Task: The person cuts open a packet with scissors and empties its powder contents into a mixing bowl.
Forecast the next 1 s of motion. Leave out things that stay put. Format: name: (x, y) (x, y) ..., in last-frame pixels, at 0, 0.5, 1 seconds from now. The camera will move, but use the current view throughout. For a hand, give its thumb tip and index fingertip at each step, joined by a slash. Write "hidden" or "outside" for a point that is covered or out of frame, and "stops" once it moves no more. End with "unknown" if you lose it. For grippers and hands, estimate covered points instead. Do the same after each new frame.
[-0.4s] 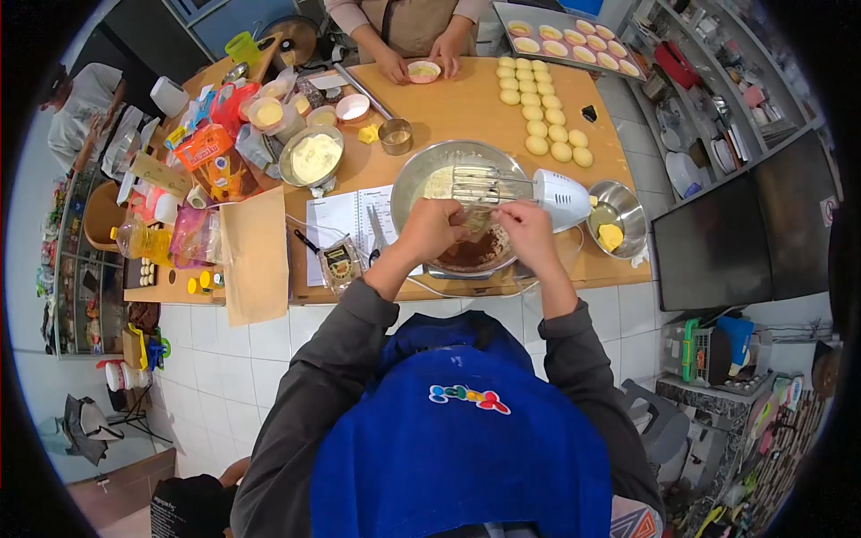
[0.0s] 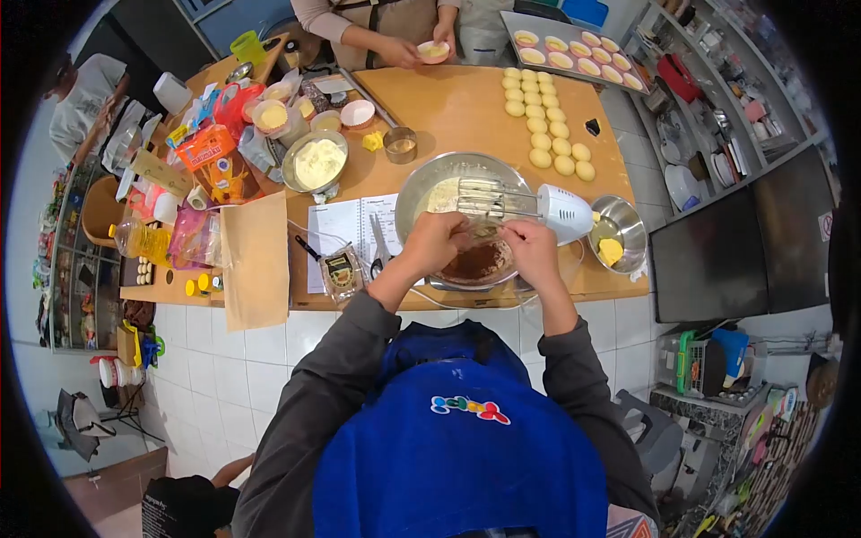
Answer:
clear plastic cocoa powder packet: (482, 231) (468, 239) (507, 224)
left hand: (464, 239)/(465, 229) (433, 234)/(417, 209) (348, 283)/(323, 280)
right hand: (496, 239)/(495, 238) (497, 241)/(498, 235) (526, 246)/(524, 247)

